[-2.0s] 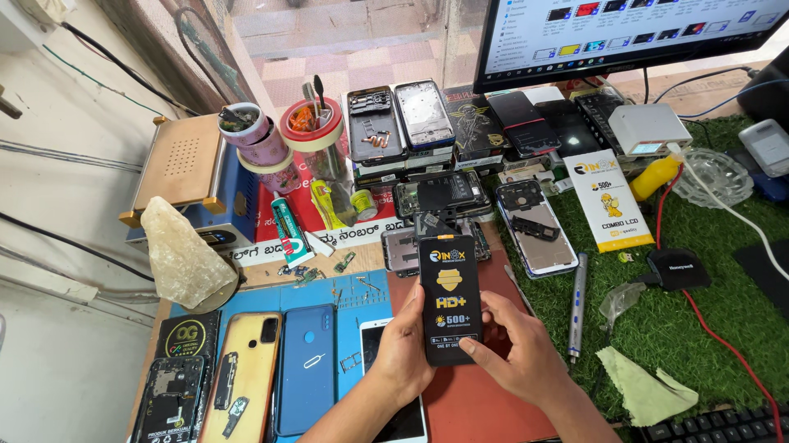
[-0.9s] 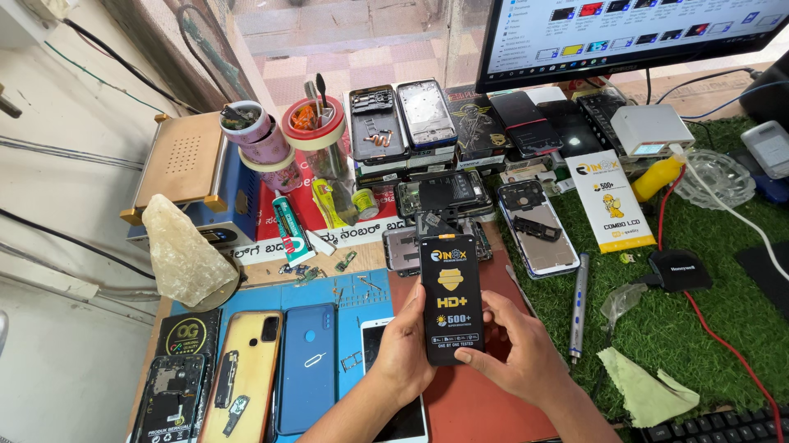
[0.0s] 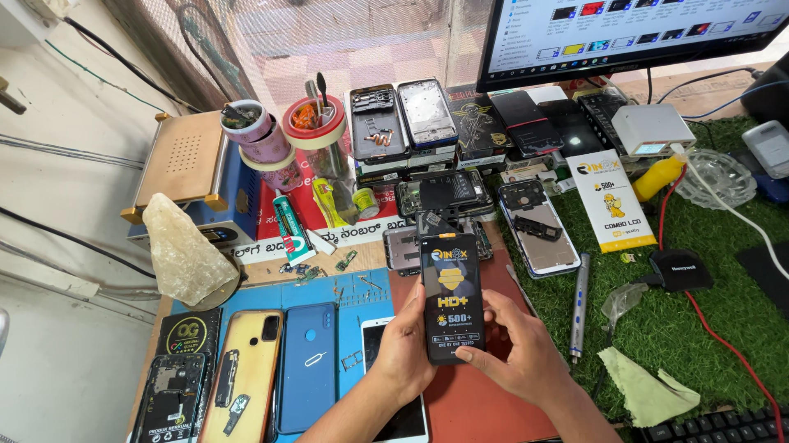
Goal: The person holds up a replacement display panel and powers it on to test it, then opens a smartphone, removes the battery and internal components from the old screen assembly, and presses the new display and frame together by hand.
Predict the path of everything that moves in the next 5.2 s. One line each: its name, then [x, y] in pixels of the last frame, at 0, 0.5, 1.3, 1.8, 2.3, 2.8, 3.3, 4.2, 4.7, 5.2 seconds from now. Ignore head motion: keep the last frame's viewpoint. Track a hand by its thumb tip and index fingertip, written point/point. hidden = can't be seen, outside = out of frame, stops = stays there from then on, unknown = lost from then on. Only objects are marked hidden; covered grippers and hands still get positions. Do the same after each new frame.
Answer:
right hand: [459, 353]/[476, 292] [463, 348]/[491, 284] [477, 336]/[500, 282] [476, 335]/[491, 284] [475, 335]/[490, 285] [474, 336]/[489, 285] [482, 340]/[498, 290] [475, 346]/[484, 287] stops

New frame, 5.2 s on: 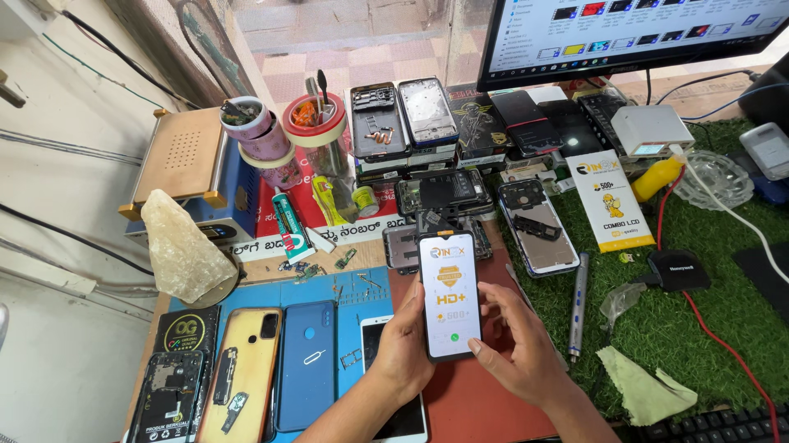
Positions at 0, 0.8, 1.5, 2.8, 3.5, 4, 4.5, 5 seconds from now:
black replacement display panel with gold HD+ film and attached phone body: [450, 295] [450, 296] [450, 295] [449, 295] [450, 296] [461, 305] [474, 329] [473, 328]
left hand: [418, 284]/[448, 263] [418, 285]/[445, 263] [416, 285]/[446, 262] [416, 281]/[451, 263] [416, 281]/[449, 263] [423, 288]/[458, 271] [435, 295]/[482, 289] [434, 295]/[483, 293]
right hand: [471, 343]/[478, 285] [474, 346]/[479, 285] [473, 347]/[478, 285] [470, 347]/[480, 285] [470, 340]/[479, 286] [506, 318]/[492, 293] [520, 324]/[500, 314] [516, 327]/[498, 313]

